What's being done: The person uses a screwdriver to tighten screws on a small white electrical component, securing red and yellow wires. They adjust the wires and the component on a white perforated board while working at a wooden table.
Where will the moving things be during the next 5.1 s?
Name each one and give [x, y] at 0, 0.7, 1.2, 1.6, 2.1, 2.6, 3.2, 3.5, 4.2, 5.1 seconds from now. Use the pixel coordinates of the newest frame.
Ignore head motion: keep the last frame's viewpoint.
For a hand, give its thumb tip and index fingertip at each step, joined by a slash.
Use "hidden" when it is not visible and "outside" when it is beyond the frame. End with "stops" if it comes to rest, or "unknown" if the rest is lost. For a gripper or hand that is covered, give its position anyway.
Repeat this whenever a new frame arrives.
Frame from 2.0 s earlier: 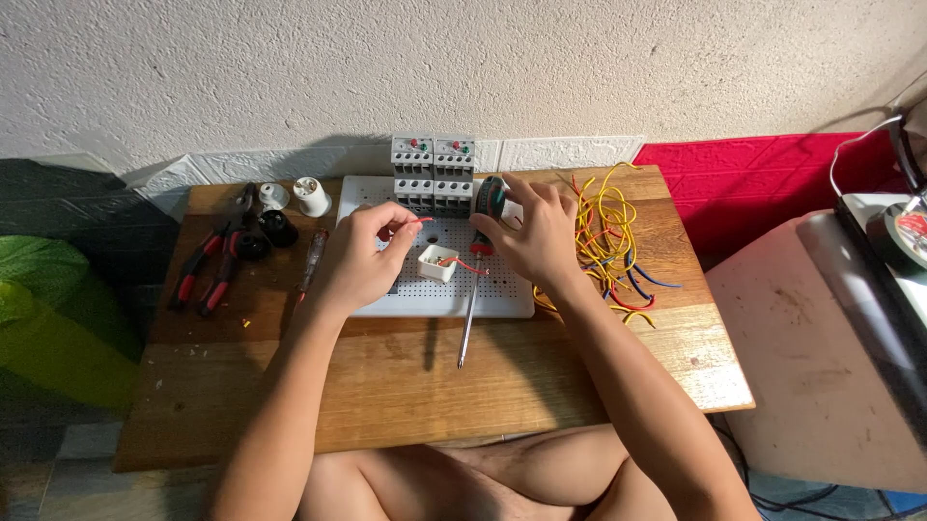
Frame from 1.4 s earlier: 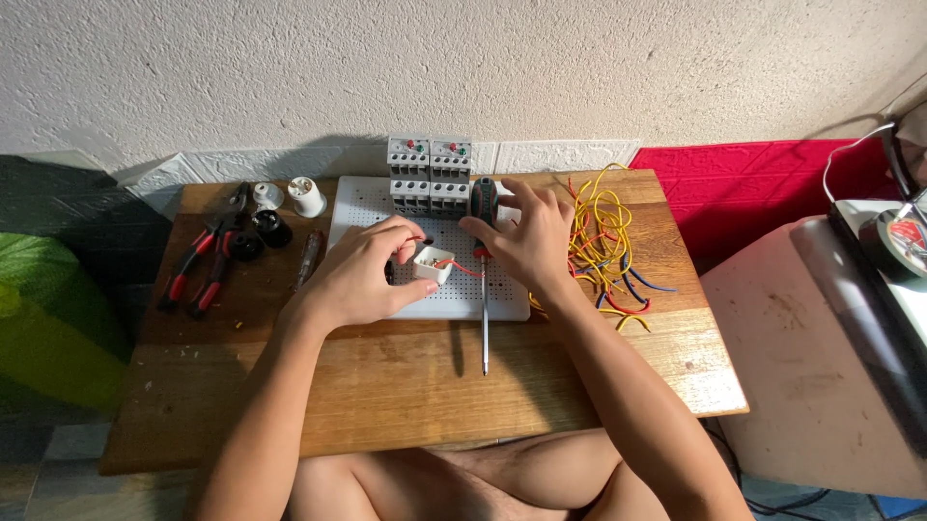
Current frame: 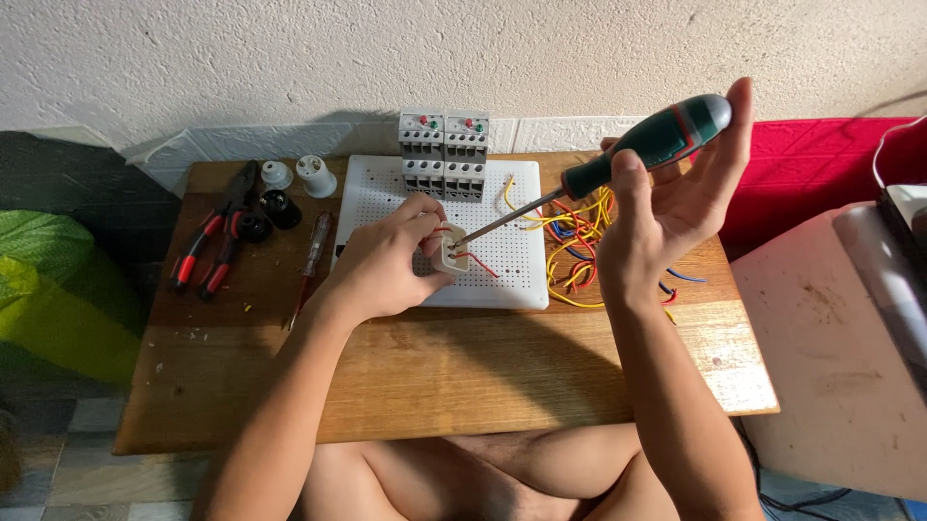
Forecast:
left hand: [452, 279]/[427, 255] [451, 278]/[427, 257] [452, 278]/[424, 259] [452, 280]/[430, 258] [451, 281]/[442, 240] [452, 279]/[436, 250] [451, 279]/[423, 259] [451, 280]/[427, 257] [456, 284]/[439, 244] [457, 283]/[428, 256]
right hand: [628, 154]/[744, 94] [634, 155]/[747, 91] [631, 152]/[741, 94] [631, 158]/[739, 91] [632, 158]/[733, 87] [631, 166]/[730, 85] [638, 167]/[735, 84] [635, 169]/[729, 87] [661, 136]/[724, 77] [677, 132]/[723, 81]

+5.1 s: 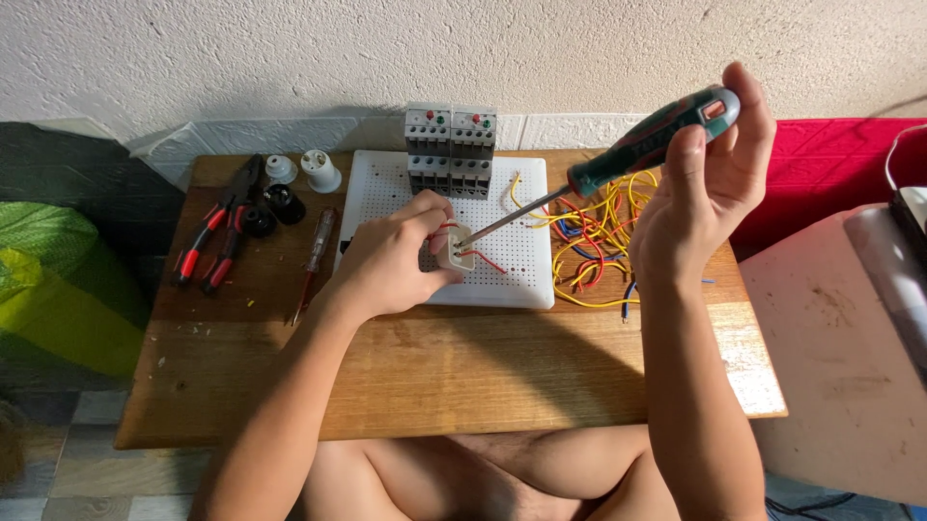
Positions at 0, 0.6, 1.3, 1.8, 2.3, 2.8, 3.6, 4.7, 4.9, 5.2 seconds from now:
green-handled screwdriver: [582, 179] [581, 173] [584, 184] [582, 179] [581, 175] [579, 168] [594, 166] [529, 242] stops
small white electrical component with red lead: [456, 247] [456, 247] [456, 248] [455, 246] [457, 247] [457, 248] [456, 247] [463, 224] [457, 213] [462, 215]
short red wire: [446, 226] [446, 225] [446, 225] [445, 223] [446, 224] [447, 223] [446, 223] [425, 201] stops
left hand: [464, 281]/[435, 254] [463, 281]/[441, 247] [464, 280]/[430, 254] [462, 282]/[448, 239] [460, 283]/[444, 240] [460, 282]/[451, 236] [458, 280]/[424, 256] [466, 255]/[418, 244] [461, 244]/[411, 235] [462, 243]/[420, 236]
right hand: [693, 130]/[742, 77] [701, 127]/[752, 68] [747, 143]/[752, 87] [701, 131]/[742, 75] [686, 128]/[747, 68] [662, 128]/[739, 63] [675, 116]/[751, 67] [520, 163]/[529, 160] [516, 195]/[512, 151] [471, 259]/[476, 163]

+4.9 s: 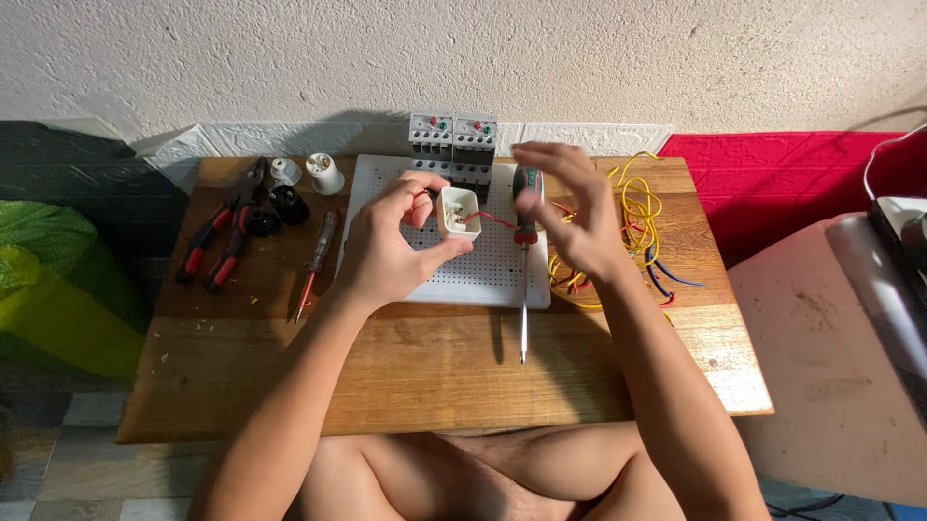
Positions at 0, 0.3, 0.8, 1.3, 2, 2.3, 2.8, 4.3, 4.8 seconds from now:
small white electrical component with red lead: [459, 213] [464, 215] [469, 214] [483, 190] [484, 189] [483, 190] [480, 190] [475, 201] [469, 203]
short red wire: [426, 200] [426, 201] [435, 208] [445, 192] [453, 208] stops
left hand: [463, 243]/[415, 233] [464, 241]/[424, 234] [469, 245]/[430, 242] [431, 196]/[457, 202] [455, 209]/[462, 211] [454, 207]/[461, 211] [455, 207]/[457, 214] [447, 210]/[452, 211] [444, 199]/[446, 207]
right hand: [516, 195]/[513, 155] [473, 257]/[478, 165] [475, 256]/[491, 160] [482, 225]/[511, 155] [479, 214]/[512, 164] [478, 216]/[508, 168] [479, 217]/[501, 174] [477, 228]/[496, 195] [471, 228]/[494, 210]

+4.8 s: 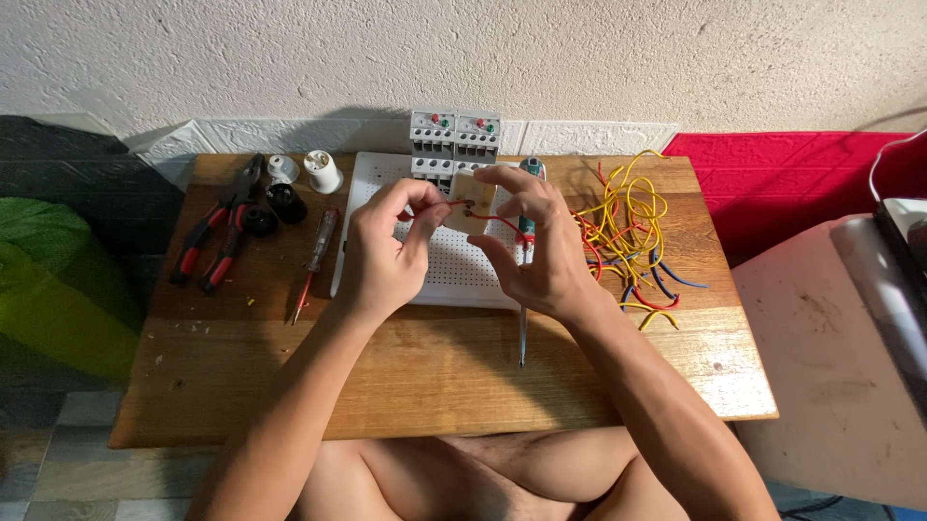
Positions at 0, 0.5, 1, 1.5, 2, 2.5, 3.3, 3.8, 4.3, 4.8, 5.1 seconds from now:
green-handled screwdriver: [526, 242] [526, 242] [526, 242] [526, 242] [526, 242] [526, 242] [527, 242] [612, 203] [660, 167] [640, 169] [636, 170]
small white electrical component with red lead: [469, 204] [467, 205] [470, 200] [493, 184] [486, 191] [476, 205] [470, 203] [472, 210] [482, 229] stops
short red wire: [448, 204] [447, 204] [454, 200] [476, 185] [470, 188] [464, 202] [461, 201] hidden hidden hidden hidden
left hand: [443, 200]/[446, 208] [442, 201]/[433, 198] [439, 197]/[450, 196] [457, 215]/[475, 183] [475, 229]/[471, 181] [478, 244]/[471, 202] [471, 229]/[465, 196] [472, 234]/[473, 206] [488, 256]/[487, 226] stops
right hand: [471, 230]/[495, 212] [470, 234]/[498, 222] [472, 234]/[508, 223] [487, 221]/[538, 204] [485, 229]/[541, 203] [486, 236]/[528, 191] [513, 202]/[545, 163] [657, 151]/[723, 88] [743, 154]/[834, 110] [715, 154]/[803, 107] [709, 156]/[802, 110]

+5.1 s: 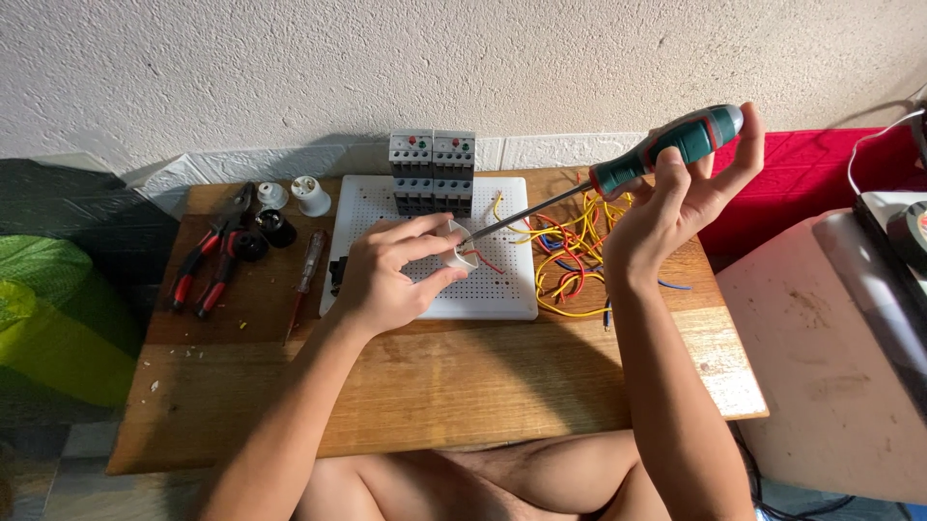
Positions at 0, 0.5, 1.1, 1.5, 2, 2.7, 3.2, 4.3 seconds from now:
green-handled screwdriver: [601, 179] [596, 179] [587, 177] [579, 178] [566, 181] [561, 176] [564, 181] [565, 183]
small white electrical component with red lead: [459, 247] [456, 246] [453, 248] [449, 248] [444, 253] stops
right hand: [670, 163]/[751, 115] [665, 162]/[746, 111] [691, 147]/[728, 88] [688, 132]/[706, 93] [666, 133]/[680, 92] [646, 126]/[673, 87] [659, 124]/[673, 104] [643, 127]/[668, 95]

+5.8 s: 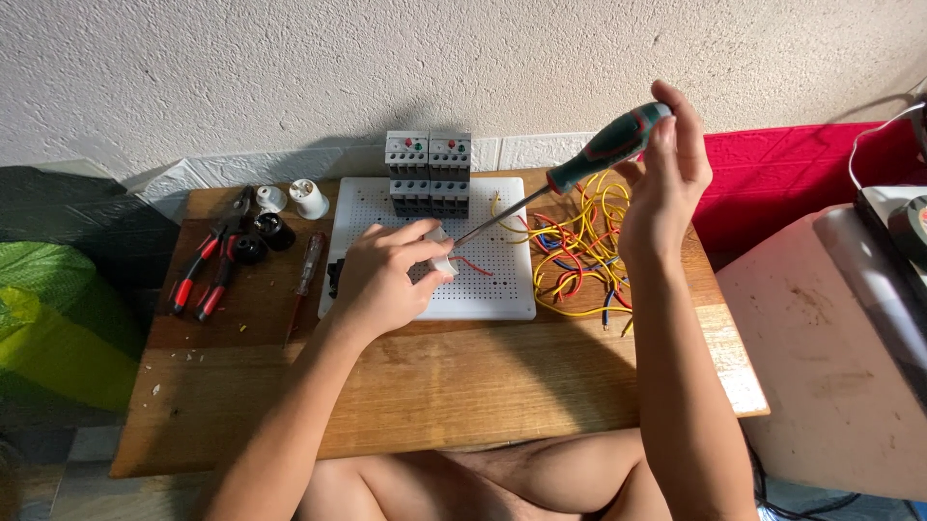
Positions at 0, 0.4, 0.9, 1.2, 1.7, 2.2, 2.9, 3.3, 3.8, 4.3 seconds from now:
right hand: [662, 122]/[657, 90] [657, 116]/[654, 86] [644, 134]/[662, 82] [663, 127]/[662, 92] [645, 135]/[660, 84] [636, 129]/[667, 86] [664, 129]/[665, 94] [688, 124]/[662, 103] [664, 116]/[659, 103] [660, 119]/[679, 92]

